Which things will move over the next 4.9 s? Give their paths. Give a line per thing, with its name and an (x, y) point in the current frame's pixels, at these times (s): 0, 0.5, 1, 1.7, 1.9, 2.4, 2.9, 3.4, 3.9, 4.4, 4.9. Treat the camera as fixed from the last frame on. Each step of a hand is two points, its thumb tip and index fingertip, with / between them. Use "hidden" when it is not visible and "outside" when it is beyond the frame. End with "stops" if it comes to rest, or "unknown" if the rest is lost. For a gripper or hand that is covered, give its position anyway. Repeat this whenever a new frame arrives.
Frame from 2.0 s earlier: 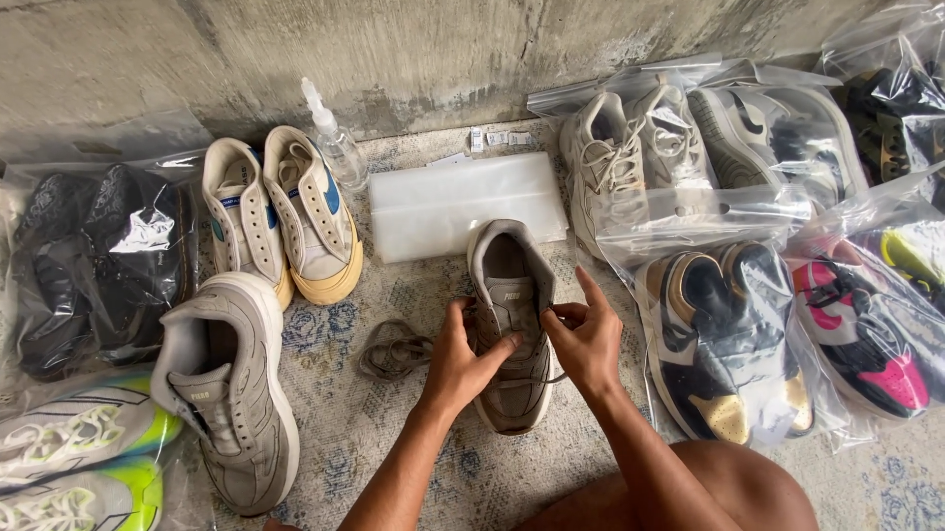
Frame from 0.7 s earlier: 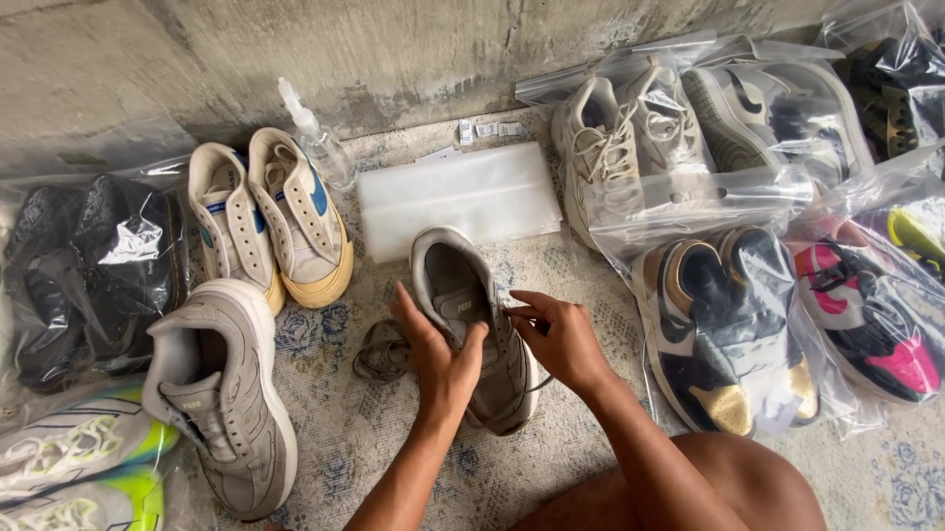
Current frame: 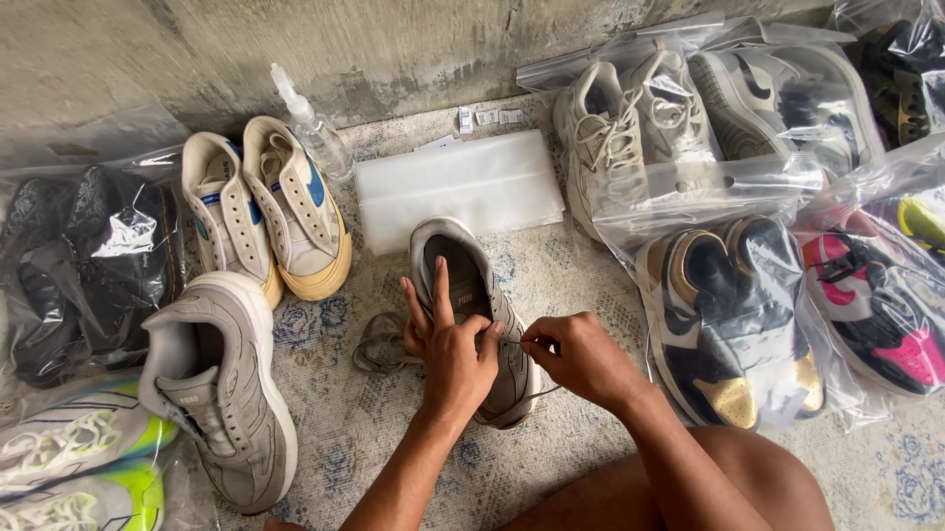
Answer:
left hand: (500, 325)/(492, 329) (495, 345)/(493, 335) (487, 350)/(493, 334) (487, 350)/(496, 334) (490, 351)/(495, 334) (484, 348)/(491, 335) (480, 347)/(487, 334) (482, 345)/(490, 333) (484, 343)/(488, 350) (484, 346)/(487, 362) (474, 348)/(482, 359)
right hand: (530, 349)/(523, 346) (525, 354)/(527, 356) (520, 356)/(521, 358) (516, 356)/(514, 353) (516, 351)/(516, 346) (510, 356)/(511, 350) (514, 355)/(509, 349) (514, 352)/(511, 346) (504, 355)/(511, 348) stops

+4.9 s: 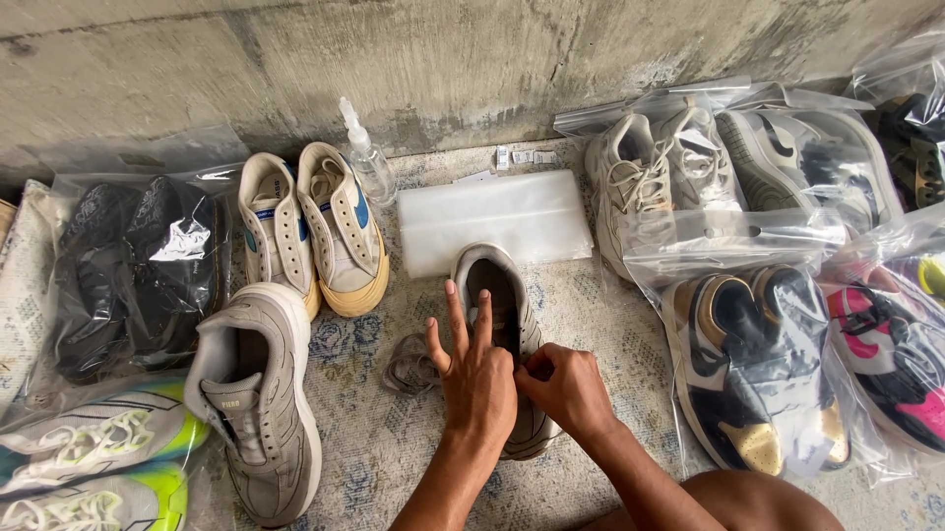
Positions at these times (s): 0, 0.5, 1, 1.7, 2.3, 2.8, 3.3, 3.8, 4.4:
grey shoelace: (415, 366) (412, 367) (412, 367) (415, 365) (415, 365) (413, 366) (407, 366) (420, 364) (512, 378)
left hand: (494, 370)/(501, 381) (504, 374)/(511, 371) (500, 370)/(500, 375) (499, 363)/(496, 353) (512, 373)/(514, 358) (504, 366)/(505, 359) (499, 354)/(495, 338) (538, 395)/(526, 410) (505, 385)/(492, 401)
right hand: (524, 378)/(532, 377) (536, 394)/(529, 381) (534, 383)/(536, 388) (532, 386)/(539, 388) (536, 384)/(540, 388) (533, 390)/(541, 392) (541, 382)/(546, 353) (551, 362)/(537, 344) (545, 397)/(521, 383)

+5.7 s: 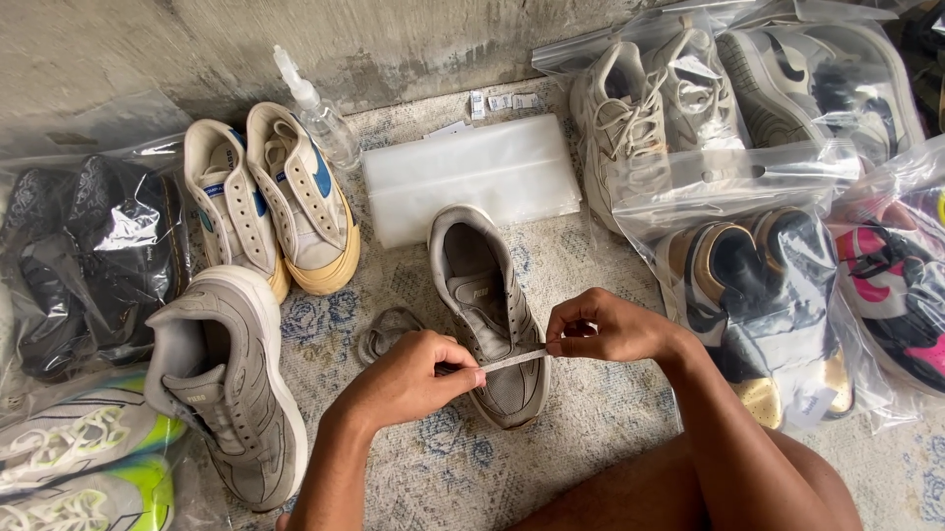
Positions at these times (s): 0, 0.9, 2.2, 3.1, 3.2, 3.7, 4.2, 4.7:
grey shoelace: (512, 360) (513, 355) (522, 350) (498, 361) (500, 361) (521, 351) (531, 346) (502, 354)
left hand: (473, 379)/(474, 396) (462, 380)/(461, 392) (467, 371)/(470, 381) (481, 369)/(485, 373) (481, 369)/(485, 375) (469, 373)/(471, 377) (453, 370)/(458, 373) (486, 363)/(491, 367)
right hand: (551, 354)/(554, 359) (562, 339)/(559, 343) (584, 327)/(587, 334) (510, 362)/(507, 360) (517, 363)/(515, 361) (579, 336)/(592, 335) (603, 334)/(622, 328) (518, 363)/(507, 359)

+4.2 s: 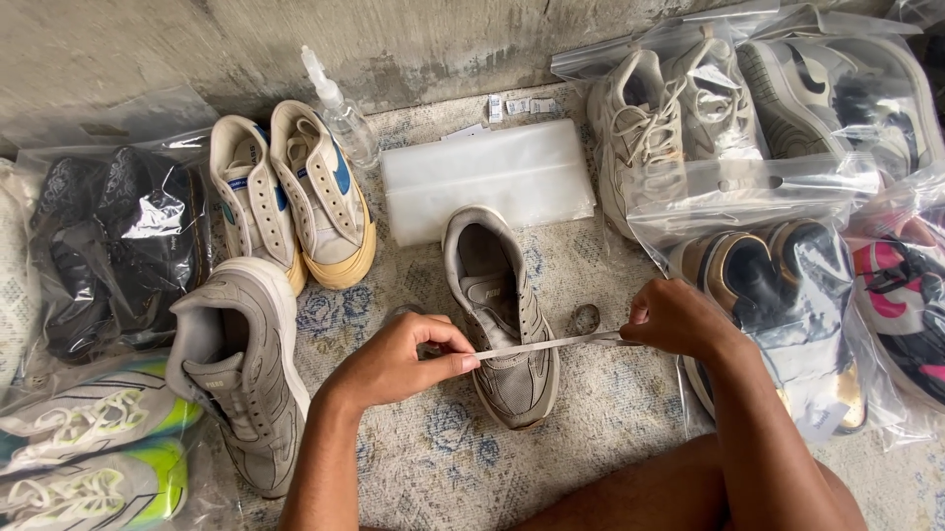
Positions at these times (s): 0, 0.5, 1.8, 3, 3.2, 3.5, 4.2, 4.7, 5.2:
grey shoelace: (543, 345) (515, 350) (523, 357) (557, 336) (557, 332) (528, 360) (543, 341) stops
left hand: (466, 364)/(471, 368) (499, 359)/(503, 363) (511, 360)/(511, 369) (489, 365)/(489, 378) (503, 361)/(501, 372) (514, 365)/(507, 370) (496, 354)/(496, 362) (469, 349)/(476, 355) (500, 370)/(493, 363)
right hand: (616, 336)/(635, 331) (531, 360)/(520, 356) (528, 365)/(525, 365) (594, 324)/(602, 306) (561, 338)/(537, 304) (535, 369)/(530, 371) (580, 349)/(581, 359) (600, 344)/(612, 351) (542, 354)/(523, 322)

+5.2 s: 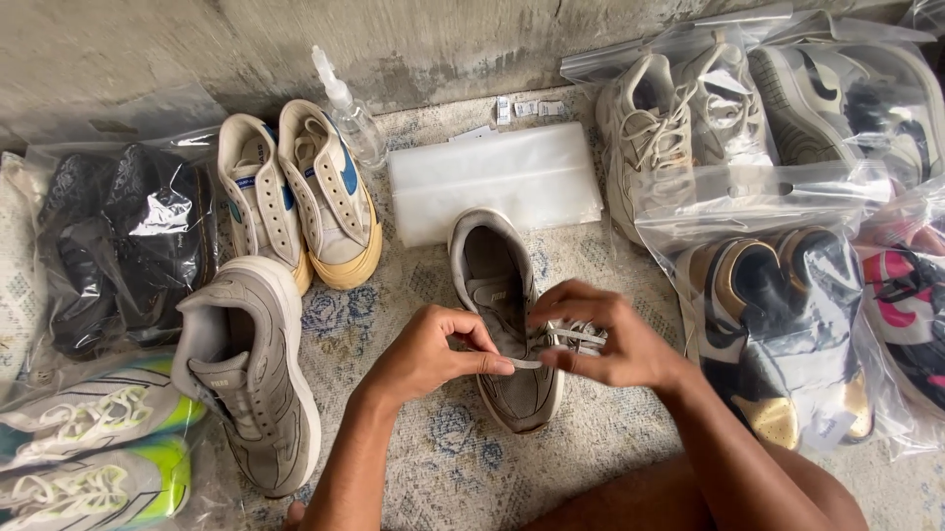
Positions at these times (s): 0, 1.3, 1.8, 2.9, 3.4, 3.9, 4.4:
grey shoelace: (554, 347) (515, 337) (519, 332) (547, 316) (542, 319) (520, 329) (496, 324)
left hand: (503, 371)/(497, 365) (485, 313)/(482, 356) (493, 322)/(497, 333) (549, 355)/(544, 307) (539, 338)/(544, 333) (522, 312)/(514, 311) (443, 272)/(442, 279)
right hand: (547, 357)/(527, 323) (542, 351)/(542, 361) (545, 352)/(547, 358) (563, 287)/(550, 299) (566, 281)/(529, 286) (523, 352)/(516, 344) (528, 361)/(531, 365)

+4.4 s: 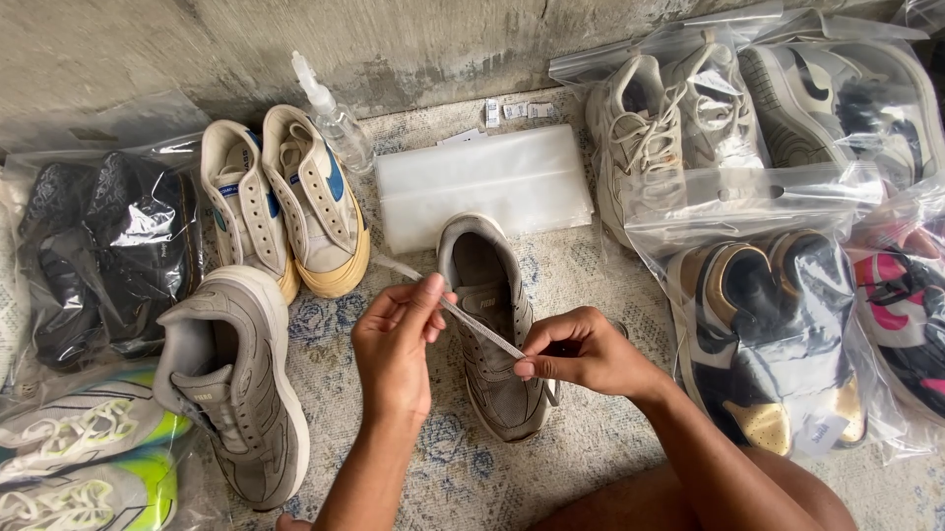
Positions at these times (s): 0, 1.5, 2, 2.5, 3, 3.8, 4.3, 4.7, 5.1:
grey shoelace: (489, 333) (552, 399) (552, 400) (548, 408) (553, 405) (591, 332) stops
left hand: (434, 281)/(434, 288) (504, 346)/(496, 367) (501, 344)/(496, 365) (483, 355)/(480, 367) (471, 374)/(460, 389) (475, 377)/(458, 390) stops
right hand: (522, 371)/(525, 375) (527, 364)/(512, 321) (514, 357)/(508, 353) (515, 355)/(507, 349) (512, 369)/(502, 355) (508, 383)/(494, 351) (507, 386)/(493, 352) (508, 385)/(493, 352) (514, 400)/(491, 361)

